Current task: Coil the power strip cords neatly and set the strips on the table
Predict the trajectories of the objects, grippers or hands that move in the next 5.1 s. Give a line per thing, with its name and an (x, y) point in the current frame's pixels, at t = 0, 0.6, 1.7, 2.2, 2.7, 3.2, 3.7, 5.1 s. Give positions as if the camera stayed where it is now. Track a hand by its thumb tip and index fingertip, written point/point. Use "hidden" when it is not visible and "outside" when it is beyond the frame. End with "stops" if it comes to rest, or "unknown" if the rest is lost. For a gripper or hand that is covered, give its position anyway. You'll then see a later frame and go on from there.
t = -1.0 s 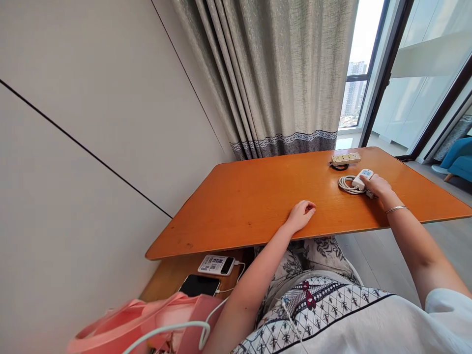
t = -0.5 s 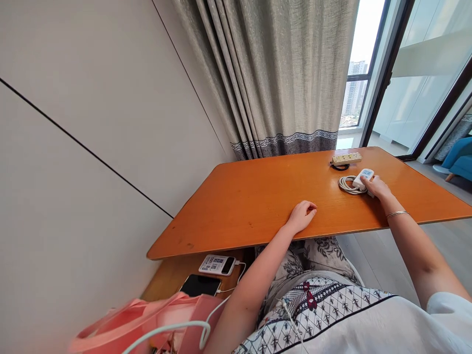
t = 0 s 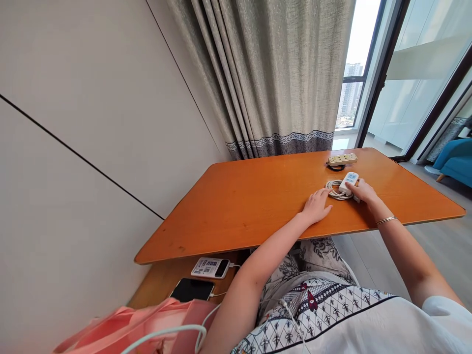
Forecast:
white power strip with white cord: (348, 183) (336, 189) stops
right hand: (345, 184)/(355, 182) (342, 205)/(335, 199) (341, 205)/(336, 204) (343, 212)/(338, 211) (345, 213)/(338, 209) (334, 206)/(334, 200) (336, 212)/(331, 204) (337, 204)/(333, 199)

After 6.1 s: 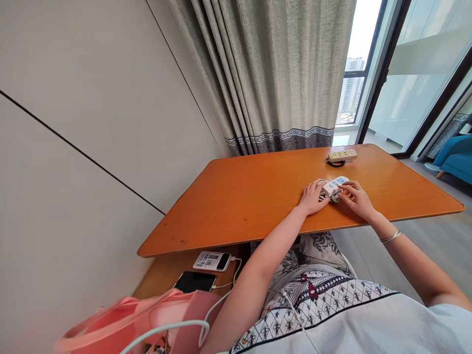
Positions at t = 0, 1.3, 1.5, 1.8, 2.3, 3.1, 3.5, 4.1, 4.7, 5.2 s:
white power strip with white cord: (335, 186) (366, 179) (365, 182) (365, 182) (365, 182) (365, 182) (365, 182) (365, 182) (362, 179) (331, 181)
left hand: (327, 199)/(327, 182) (316, 188)/(318, 186) (314, 196)/(314, 191) (302, 210)/(299, 202) (302, 211)/(298, 202) stops
right hand: (340, 194)/(336, 187) (343, 189)/(346, 186) (327, 198)/(331, 186) (308, 214)/(309, 202) (310, 214)/(310, 202) (311, 213)/(309, 203) (311, 213)/(310, 205) (377, 177)/(385, 173) (358, 181)/(361, 181) (331, 183)/(333, 182)

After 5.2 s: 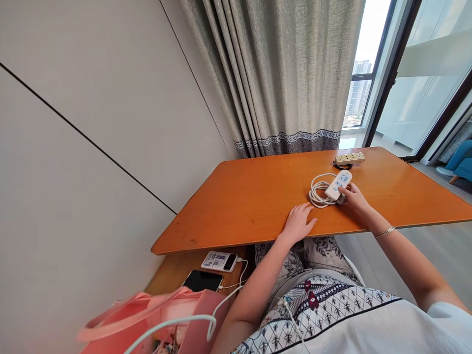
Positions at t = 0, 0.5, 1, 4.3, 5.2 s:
white power strip with white cord: (339, 185) (330, 185) (328, 186) (402, 173) (398, 169)
left hand: (315, 219)/(315, 208) (317, 208)/(315, 201) (307, 204)/(309, 200) (247, 187)/(252, 189) (249, 182)/(249, 179)
right hand: (338, 187)/(340, 186) (330, 187)/(332, 184) (328, 187)/(330, 187) (389, 174)/(402, 167) (337, 168)/(338, 168)

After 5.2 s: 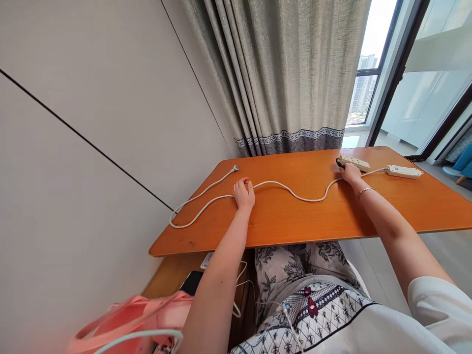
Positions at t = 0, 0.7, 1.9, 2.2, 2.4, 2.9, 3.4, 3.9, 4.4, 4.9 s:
white power strip with white cord: (404, 171) (404, 171) (404, 171) (404, 171) (404, 171) (404, 171) (404, 171) (404, 171) (404, 172) (374, 185)
cream power strip with black cord: (354, 163) (333, 176) (356, 152) (365, 158) (378, 161) (420, 183) (417, 182) (424, 183) (424, 184) (428, 187)
left hand: (249, 183)/(249, 180) (311, 196)/(308, 191) (287, 183)/(287, 182) (337, 221)/(342, 213) (322, 209)/(325, 207) (240, 171)/(240, 178) (243, 182)/(245, 186) (269, 189)/(265, 190) (309, 205)/(307, 186) (301, 160)/(300, 173)
right hand: (341, 168)/(341, 168) (324, 181)/(319, 174) (357, 161)/(362, 152) (364, 166)/(370, 159) (377, 169)/(384, 162) (430, 187)/(422, 182) (421, 186)/(421, 178) (345, 187)/(340, 178) (332, 190)/(330, 189) (313, 140)/(321, 143)

